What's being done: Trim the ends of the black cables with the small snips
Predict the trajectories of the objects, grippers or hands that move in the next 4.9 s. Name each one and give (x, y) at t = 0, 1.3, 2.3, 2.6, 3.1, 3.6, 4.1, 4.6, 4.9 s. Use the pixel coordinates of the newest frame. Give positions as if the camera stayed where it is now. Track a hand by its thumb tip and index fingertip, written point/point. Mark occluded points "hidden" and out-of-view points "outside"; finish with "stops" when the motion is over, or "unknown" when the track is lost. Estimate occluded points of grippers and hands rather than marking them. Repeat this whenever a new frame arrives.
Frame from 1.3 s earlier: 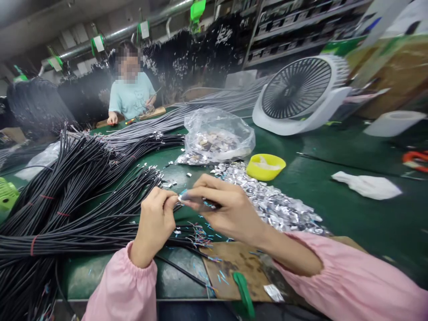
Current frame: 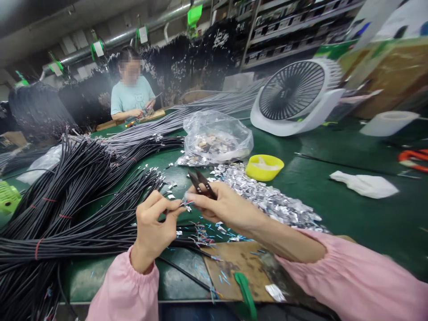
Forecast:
small dark snips: (203, 186) (213, 205) (214, 204) (208, 191) (199, 192) (208, 180) (196, 184) (208, 186) (208, 190)
left hand: (179, 204)/(179, 212) (168, 201)/(174, 208) (166, 199)/(176, 210) (181, 203)/(183, 207) (177, 201)/(182, 221) (178, 201)/(182, 205) (177, 199)/(179, 206) (174, 198)/(175, 205) (175, 200)/(175, 208)
right hand: (180, 197)/(192, 203) (187, 198)/(179, 206) (190, 194)/(183, 199) (183, 192)/(194, 199) (205, 180)/(199, 186) (175, 194)/(190, 194) (181, 186)/(189, 190) (185, 186)/(190, 193) (186, 192)/(191, 200)

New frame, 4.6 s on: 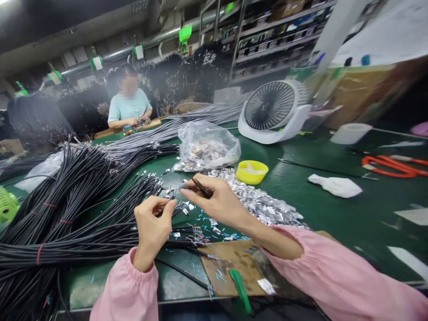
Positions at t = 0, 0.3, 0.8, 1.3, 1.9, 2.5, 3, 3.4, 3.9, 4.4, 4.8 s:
small dark snips: (203, 188) (202, 191) (202, 183) (207, 199) (208, 204) (208, 203) (203, 190) (192, 193) (207, 180) (204, 195) (199, 200)
left hand: (173, 200)/(174, 207) (174, 202)/(174, 210) (180, 206)/(176, 213) (165, 201)/(168, 209) (165, 202)/(170, 211) (167, 202)/(174, 217) (178, 205)/(178, 211) (178, 202)/(179, 206) (174, 201)/(176, 208) (176, 202)/(177, 210) (173, 200)/(177, 212)
right hand: (183, 188)/(187, 195) (183, 194)/(188, 202) (182, 198)/(188, 201) (185, 194)/(176, 193) (182, 198)/(174, 205) (184, 197)/(177, 204) (180, 195)/(187, 199) (175, 196)/(184, 203) (192, 174)/(197, 180) (185, 193)/(187, 199) (187, 196)/(182, 200)

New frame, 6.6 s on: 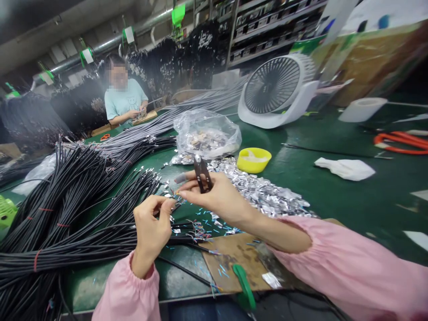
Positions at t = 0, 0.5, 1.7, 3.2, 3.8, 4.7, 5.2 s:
small dark snips: (203, 174) (202, 178) (210, 186) (194, 186) (198, 193) (198, 197) (200, 197)
black cable with stripped end: (165, 207) (160, 206) (161, 207) (161, 194) (160, 200) stops
left hand: (171, 199)/(173, 209) (169, 196)/(171, 205) (167, 197)/(169, 203) (165, 193)/(168, 192) (161, 197)/(163, 201) (161, 197)/(170, 210) (168, 198)/(167, 198)
right hand: (180, 192)/(174, 183) (177, 190)/(169, 177) (181, 188)/(176, 179) (176, 188)/(176, 192) (178, 190)/(172, 185) (175, 192)/(168, 192) (177, 193)/(170, 192)

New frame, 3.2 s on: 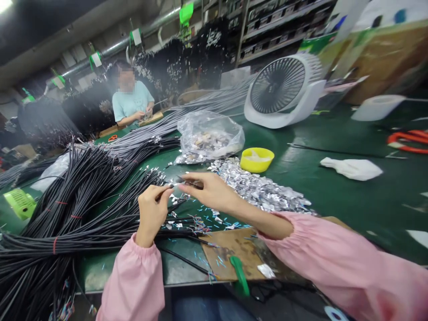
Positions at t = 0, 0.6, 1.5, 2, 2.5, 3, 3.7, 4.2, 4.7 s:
small dark snips: (195, 183) (198, 189) (198, 192) (199, 193) (202, 189) (202, 192) (200, 190) (195, 183) (203, 203)
black cable with stripped end: (165, 191) (163, 195) (164, 196) (165, 194) (169, 199) (173, 201) (167, 198) (169, 200) (171, 199)
left hand: (168, 190)/(171, 189) (164, 193)/(166, 196) (164, 192)/(172, 204) (171, 193)/(169, 194) (173, 195)/(178, 200) (177, 198)/(182, 204) (174, 193)/(177, 198) (179, 199)/(177, 204) (171, 196)/(173, 202)
right hand: (179, 185)/(179, 188) (180, 186)/(174, 182) (177, 187)/(171, 188) (179, 188)/(173, 188) (179, 188)/(182, 197) (184, 190)/(184, 195) (182, 187)/(181, 191) (179, 189)/(183, 194) (185, 195)/(183, 203)

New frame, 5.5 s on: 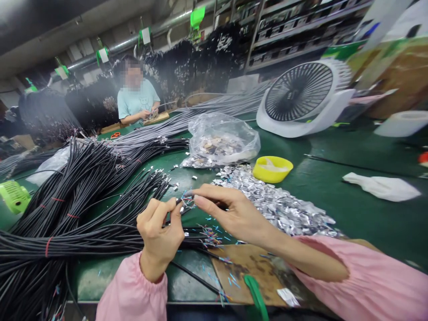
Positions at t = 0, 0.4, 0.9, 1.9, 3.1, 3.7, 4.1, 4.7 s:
small dark snips: (219, 204) (220, 205) (220, 204) (200, 185) (217, 208) (213, 190) (213, 188) (209, 199)
left hand: (175, 202)/(178, 207) (176, 202)/(180, 206) (177, 199)/(182, 209) (180, 195)/(181, 215) (180, 195)/(184, 214) (184, 198)/(187, 212) (183, 197)/(186, 212) (181, 197)/(186, 212)
right hand: (191, 195)/(184, 203) (192, 197)/(183, 203) (194, 195)/(184, 198) (181, 194)/(189, 196) (193, 199)/(188, 202) (191, 191)/(193, 199) (192, 192)/(192, 198) (192, 199)/(190, 203)

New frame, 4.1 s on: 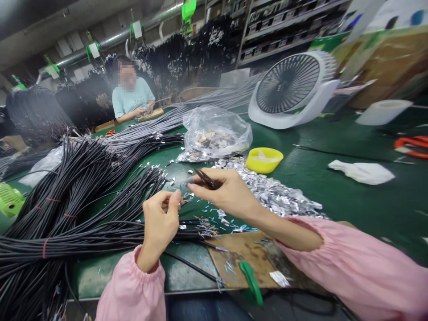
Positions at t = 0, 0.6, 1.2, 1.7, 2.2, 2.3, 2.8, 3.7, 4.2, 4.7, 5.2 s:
small dark snips: (209, 181) (204, 191) (212, 183) (209, 183) (212, 186) (212, 186) (209, 178) (213, 196) stops
left hand: (179, 191)/(183, 205) (177, 191)/(183, 206) (177, 190)/(183, 207) (179, 191)/(183, 207) (179, 194)/(181, 201) (180, 194)/(181, 202) (185, 199)/(184, 205) (171, 195)/(172, 199) (169, 196)/(175, 203) (168, 199)/(177, 197) (170, 196)/(174, 199)
right hand: (188, 185)/(189, 192) (189, 192)/(187, 197) (187, 186)/(181, 174) (186, 187)/(179, 178) (189, 187)/(186, 182) (189, 190)/(186, 183) (184, 191)/(188, 187) (188, 188)/(180, 200) (187, 189)/(178, 197) stops

